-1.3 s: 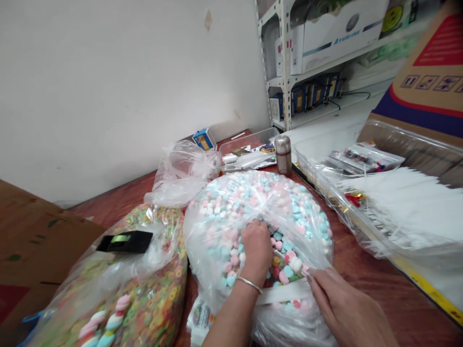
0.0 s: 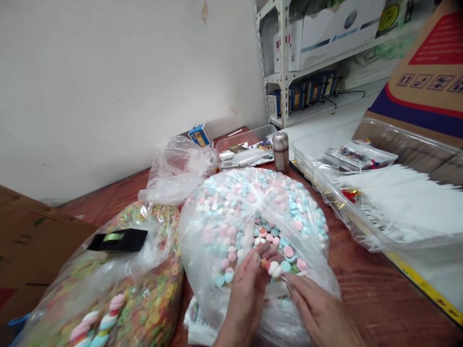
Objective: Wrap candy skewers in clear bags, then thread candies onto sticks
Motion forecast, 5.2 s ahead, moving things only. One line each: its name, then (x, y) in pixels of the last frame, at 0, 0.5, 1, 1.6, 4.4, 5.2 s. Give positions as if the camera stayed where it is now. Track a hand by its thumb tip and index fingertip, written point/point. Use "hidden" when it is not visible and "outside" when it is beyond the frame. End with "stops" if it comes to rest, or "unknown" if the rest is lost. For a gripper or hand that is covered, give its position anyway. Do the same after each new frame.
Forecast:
candy skewer: (274, 269) (278, 262) (285, 243) (284, 245) hidden (280, 245)
blue and white marshmallow: hidden hidden hidden (250, 268) (254, 266) (275, 238)
left hand: (261, 256)/(267, 246) (263, 268)/(268, 255) (279, 277)/(284, 280) (251, 273)/(254, 271) (253, 274)/(254, 266) (248, 271)/(253, 272)
right hand: (295, 291)/(281, 285) (286, 274)/(284, 284) (290, 253)/(290, 257) (284, 261)/(283, 260) unknown

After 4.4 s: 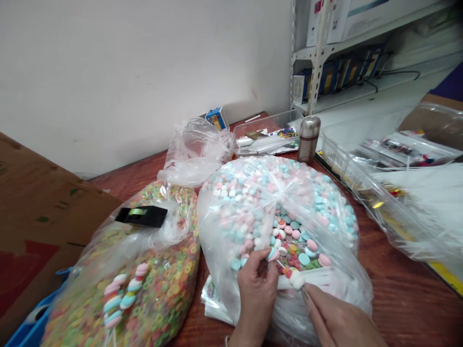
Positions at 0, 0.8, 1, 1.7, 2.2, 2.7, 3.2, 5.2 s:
candy skewer: hidden (303, 237) (294, 242) (294, 259) (299, 271) (292, 270) (309, 254) hidden
blue and white marshmallow: (273, 254) (297, 229) (288, 235) (286, 253) (290, 264) (285, 263) (303, 246) hidden
left hand: (273, 262)/(274, 254) (265, 258)/(271, 259) (258, 265)/(262, 264) (267, 260)/(272, 261) (269, 254)/(267, 254) (275, 258)/(271, 255) (265, 250)/(270, 247) unknown

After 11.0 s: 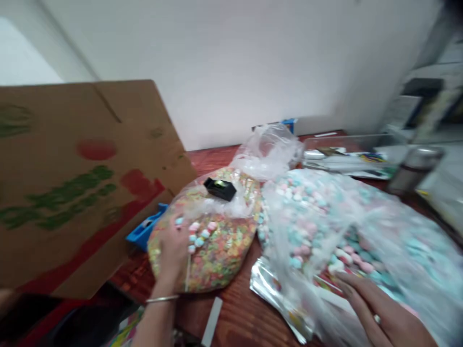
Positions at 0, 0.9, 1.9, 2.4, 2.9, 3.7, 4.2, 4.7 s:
candy skewer: hidden hidden (401, 275) (371, 273) (375, 282) (365, 272) (363, 273) (361, 278)
white marshmallow: hidden hidden (345, 258) (338, 258) (361, 265) (345, 254) stops
left hand: (192, 221)/(189, 217) (324, 261)/(331, 255) (339, 262)/(346, 261) (345, 261)/(342, 258) (368, 270)/(362, 259) (349, 257)/(342, 249) (341, 252)/(332, 242) (348, 259)/(337, 248)
right hand: (351, 306)/(339, 288) (358, 295)/(352, 298) (396, 276)/(387, 279) (367, 273)/(359, 267) (370, 283)/(365, 273) (379, 299)/(369, 267) (402, 307)/(375, 285) (396, 310)/(380, 294)

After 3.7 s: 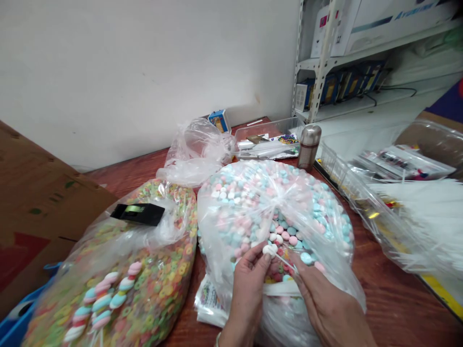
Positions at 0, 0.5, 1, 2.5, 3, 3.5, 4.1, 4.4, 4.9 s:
candy skewer: (285, 261) (283, 265) (284, 267) (296, 268) (296, 284) (288, 277) (286, 276) (280, 268) (277, 275)
white marshmallow: (270, 250) (267, 248) (270, 250) (296, 268) (296, 284) (288, 277) (286, 276) (280, 268) (277, 275)
left hand: (272, 254)/(269, 243) (266, 251)/(261, 240) (272, 255)/(265, 244) (270, 265)/(273, 267) (233, 266)/(240, 254) (258, 268)/(262, 271) (254, 272)/(260, 275) (255, 281)/(260, 281) (261, 264)/(253, 266)
right hand: (297, 282)/(287, 255) (308, 289)/(293, 270) (307, 288)/(298, 274) (320, 287)/(311, 286) (326, 299)/(313, 304) (311, 290)/(302, 294) (304, 289)/(302, 296) (297, 283)/(292, 283) (296, 291)/(291, 294)

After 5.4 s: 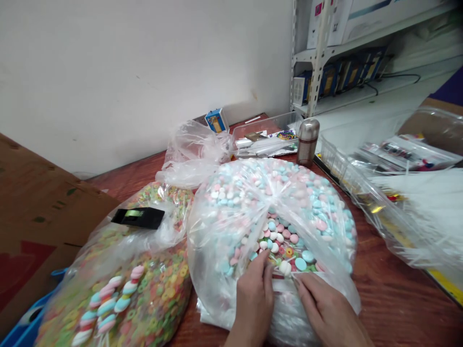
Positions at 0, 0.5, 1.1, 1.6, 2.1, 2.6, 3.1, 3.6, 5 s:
candy skewer: (285, 268) (295, 262) (293, 271) (286, 271) (276, 234) (281, 233) (279, 252) (283, 252) hidden
white marshmallow: (285, 268) (295, 262) (293, 271) (285, 271) (276, 234) (281, 233) (279, 252) (283, 252) hidden
blue and white marshmallow: hidden hidden hidden hidden hidden (256, 250) (276, 271) (280, 271) (268, 253)
left hand: (269, 268)/(271, 253) (269, 255)/(271, 259) (279, 259)/(273, 263) (279, 269)/(274, 271) (260, 248)/(265, 241) (258, 258)/(262, 257) (274, 271)/(272, 270) (276, 273)/(274, 271) (269, 261)/(265, 250)
right hand: (298, 285)/(294, 294) (308, 280)/(302, 286) (307, 289)/(303, 296) (301, 290)/(294, 293) (281, 247)/(280, 254) (285, 246)/(282, 244) (285, 268)/(283, 273) (283, 276)/(277, 263) unknown

